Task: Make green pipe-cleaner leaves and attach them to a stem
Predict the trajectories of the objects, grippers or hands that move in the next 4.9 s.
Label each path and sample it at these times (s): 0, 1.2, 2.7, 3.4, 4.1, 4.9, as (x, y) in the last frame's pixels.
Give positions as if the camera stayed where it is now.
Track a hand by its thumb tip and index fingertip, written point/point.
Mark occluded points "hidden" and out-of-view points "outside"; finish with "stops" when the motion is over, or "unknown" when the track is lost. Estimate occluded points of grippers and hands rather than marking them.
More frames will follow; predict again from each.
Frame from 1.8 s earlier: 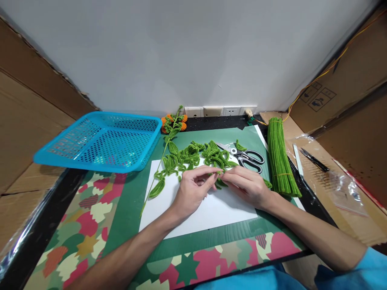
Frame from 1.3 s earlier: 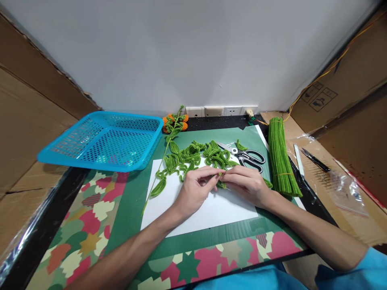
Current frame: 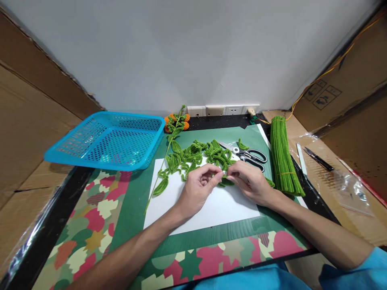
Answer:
left hand: (224, 174)/(223, 176) (228, 179)/(224, 178) (223, 177)/(226, 174) (225, 179)/(227, 175) (226, 178)/(228, 179) (226, 177)/(230, 181)
right hand: (228, 176)/(228, 179) (230, 185)/(223, 189) (230, 178)/(226, 175) (233, 179)/(225, 173) (229, 183)/(226, 178) (231, 182)/(224, 179)

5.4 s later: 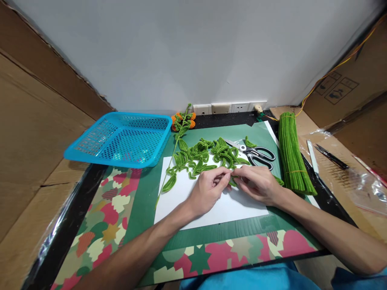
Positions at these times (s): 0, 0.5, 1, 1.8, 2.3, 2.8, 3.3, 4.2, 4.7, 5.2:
small green pipe-cleaner leaf: (233, 180) (233, 182) (234, 184) (234, 185) (234, 185) (234, 186) (234, 186) (234, 189) stops
left hand: (234, 175)/(237, 180) (234, 177)/(235, 185) (233, 178)/(235, 186) (232, 181)/(234, 189) (232, 181)/(234, 189) (231, 182)/(232, 191) (231, 184)/(232, 193) stops
right hand: (238, 179)/(232, 179) (238, 179)/(233, 181) (238, 181)/(234, 183) (238, 182)/(234, 184) stops

